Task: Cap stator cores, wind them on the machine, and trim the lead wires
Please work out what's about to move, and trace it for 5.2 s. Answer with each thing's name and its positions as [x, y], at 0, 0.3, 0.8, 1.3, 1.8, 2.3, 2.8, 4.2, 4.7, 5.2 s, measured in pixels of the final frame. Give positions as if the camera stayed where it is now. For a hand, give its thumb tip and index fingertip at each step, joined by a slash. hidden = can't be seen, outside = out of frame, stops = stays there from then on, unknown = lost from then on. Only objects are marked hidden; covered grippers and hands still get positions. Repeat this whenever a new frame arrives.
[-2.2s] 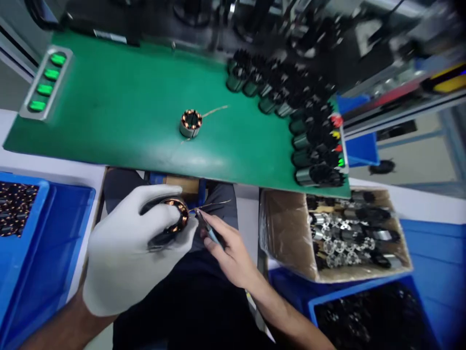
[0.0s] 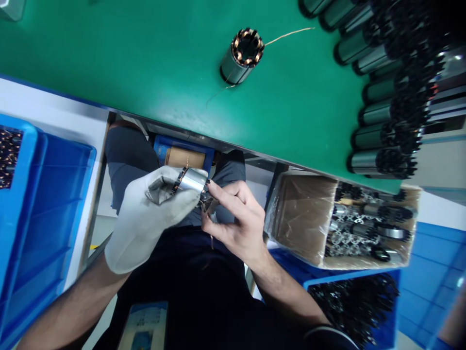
blue-handled wire cutters: [210, 205] [211, 205] [204, 187] [189, 182] [183, 190] [205, 200] [235, 214] [205, 187] [207, 193] [213, 202]
copper-wound stator: [191, 182] [193, 183] [114, 182] [17, 223] hidden hidden hidden hidden hidden hidden
copper-wound stator: [242, 55] [242, 55] [242, 55] [242, 55] [242, 55] [233, 45] [192, 193] [170, 170] [183, 173] [193, 178]
left hand: [203, 192]/[194, 185] [209, 190]/[195, 187] [100, 189]/[100, 182] [23, 218]/[14, 224] outside [234, 77]/[232, 57] [209, 192]/[198, 196] [179, 179]/[163, 178] [195, 171]/[181, 181] [218, 180]/[185, 188]
right hand: [204, 210]/[203, 181] [200, 212]/[211, 181] [201, 198]/[195, 177] [187, 190]/[192, 163] [181, 201]/[177, 185] [206, 212]/[195, 191] [228, 226]/[218, 187] [202, 206]/[192, 173] [204, 200]/[203, 169] [204, 202]/[206, 173]

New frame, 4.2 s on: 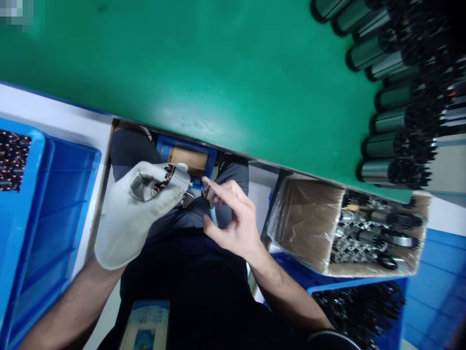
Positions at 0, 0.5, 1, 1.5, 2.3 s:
blue-handled wire cutters: [210, 193] [212, 201] [218, 210] [203, 183] [196, 191]
copper-wound stator: [175, 179] [189, 182] [200, 188] [154, 185] [8, 214]
left hand: [184, 188]/[169, 186] [202, 180]/[186, 190] [225, 192]/[191, 197] [155, 175]/[151, 183] [9, 205]/[9, 204]
right hand: [206, 212]/[197, 179] [209, 207]/[210, 178] [208, 209]/[212, 182] [197, 192]/[193, 175] [191, 199]/[192, 191]

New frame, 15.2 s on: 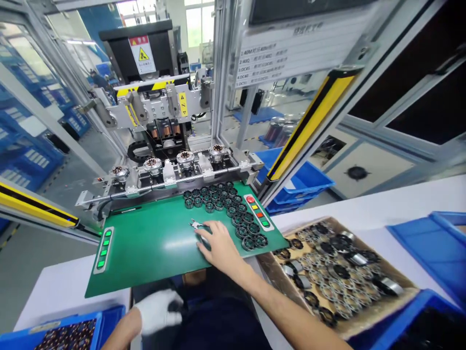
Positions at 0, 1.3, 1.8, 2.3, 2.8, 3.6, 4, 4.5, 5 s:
copper-wound stator: [119, 173] [121, 174] [114, 162] [151, 230] [152, 227] stops
copper-wound stator: [153, 164] [151, 165] [145, 151] [166, 227] [168, 224] stops
copper-wound stator: [185, 157] [185, 157] [185, 157] [185, 157] [185, 157] [188, 156] [189, 154] [188, 155] [169, 171]
copper-wound stator: [218, 152] [218, 152] [218, 152] [218, 152] [216, 145] [218, 150] [221, 127] [215, 238] [209, 250]
right hand: [199, 242]/[194, 231] [153, 183]/[158, 180] [147, 169]/[152, 166] [168, 235]/[170, 230] [218, 152]/[215, 144] [215, 160]/[227, 156] [222, 142]/[234, 142] [223, 246]/[222, 247] [212, 260]/[212, 261]

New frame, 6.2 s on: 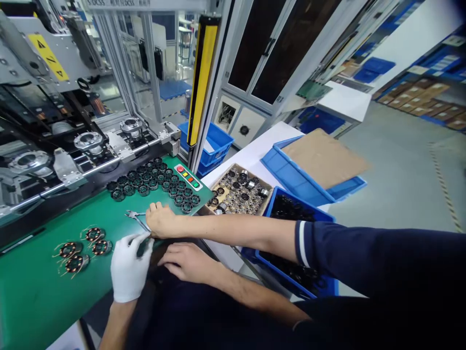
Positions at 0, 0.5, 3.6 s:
left hand: [148, 239]/[147, 233] [152, 242]/[151, 238] [93, 290]/[81, 279]

